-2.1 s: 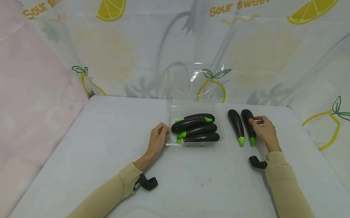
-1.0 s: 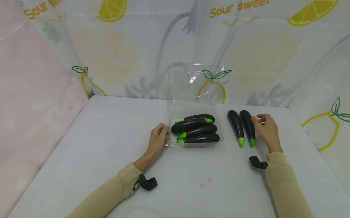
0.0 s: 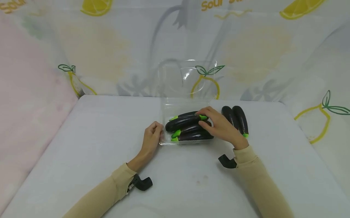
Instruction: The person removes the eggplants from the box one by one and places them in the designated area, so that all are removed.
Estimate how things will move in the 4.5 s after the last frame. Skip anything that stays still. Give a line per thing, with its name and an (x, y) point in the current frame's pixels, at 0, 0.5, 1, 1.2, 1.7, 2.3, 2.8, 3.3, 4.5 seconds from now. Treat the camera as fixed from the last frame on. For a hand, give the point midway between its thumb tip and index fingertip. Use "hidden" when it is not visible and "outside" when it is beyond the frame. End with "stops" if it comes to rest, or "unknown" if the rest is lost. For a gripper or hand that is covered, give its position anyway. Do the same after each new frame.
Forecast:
dark purple eggplant with green stem: (184, 122) (184, 123) (184, 123) (184, 123) (184, 123) (184, 123) (186, 121) (188, 118) (198, 109)
right hand: (196, 120) (182, 124) (181, 122) (181, 122) (181, 121) (181, 121) (184, 120) (186, 117) (200, 110)

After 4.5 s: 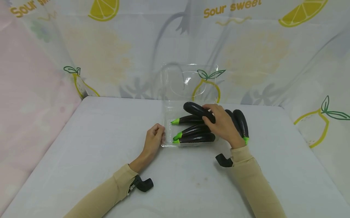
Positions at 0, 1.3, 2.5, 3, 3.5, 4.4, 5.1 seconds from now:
dark purple eggplant with green stem: (200, 112) (222, 106) (246, 109) (254, 113) (255, 120) (251, 125) (250, 126)
left hand: (161, 131) (161, 131) (161, 131) (161, 131) (158, 123) (161, 119) (161, 118)
right hand: (201, 112) (222, 106) (248, 105) (256, 108) (256, 116) (252, 122) (254, 120)

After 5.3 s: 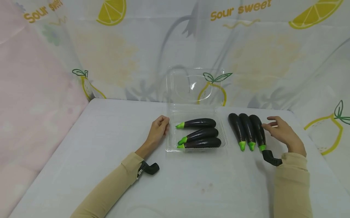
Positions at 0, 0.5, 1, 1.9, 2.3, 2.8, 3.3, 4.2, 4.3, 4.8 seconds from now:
dark purple eggplant with green stem: (201, 143) (201, 143) (201, 143) (200, 143) (199, 143) (199, 143) (199, 143) (200, 141) (200, 141) (203, 136)
right hand: (263, 121) (247, 117) (226, 123) (205, 142) (203, 143) (203, 143) (203, 143) (205, 140) (205, 140) (208, 136)

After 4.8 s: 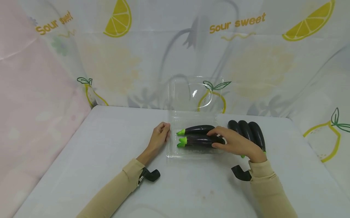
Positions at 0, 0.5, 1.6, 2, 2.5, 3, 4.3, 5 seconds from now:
dark purple eggplant with green stem: (203, 141) (206, 135) (223, 128) (234, 124) (248, 121) (264, 122) (272, 136) (270, 139)
right hand: (208, 141) (211, 137) (226, 129) (237, 126) (253, 124) (267, 125) (276, 136) (274, 139)

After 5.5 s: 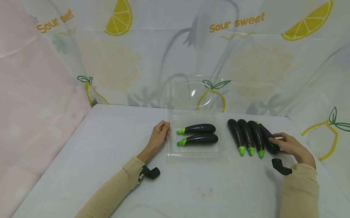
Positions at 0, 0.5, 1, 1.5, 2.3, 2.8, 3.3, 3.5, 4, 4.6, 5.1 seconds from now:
right hand: (271, 137) (270, 137) (275, 133) (275, 133) (258, 123) (225, 128) (212, 134) (209, 136) (202, 140) stops

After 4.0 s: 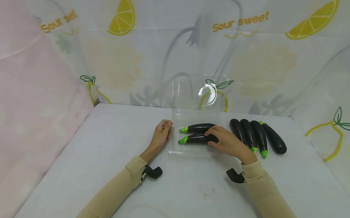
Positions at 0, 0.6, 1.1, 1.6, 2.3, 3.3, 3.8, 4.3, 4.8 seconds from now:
dark purple eggplant with green stem: (201, 138) (200, 138) (201, 139) (200, 139) (202, 135) (216, 126) (230, 121) (248, 118) (260, 118)
right hand: (205, 140) (203, 139) (203, 140) (202, 140) (204, 135) (220, 127) (233, 123) (250, 119) (263, 118)

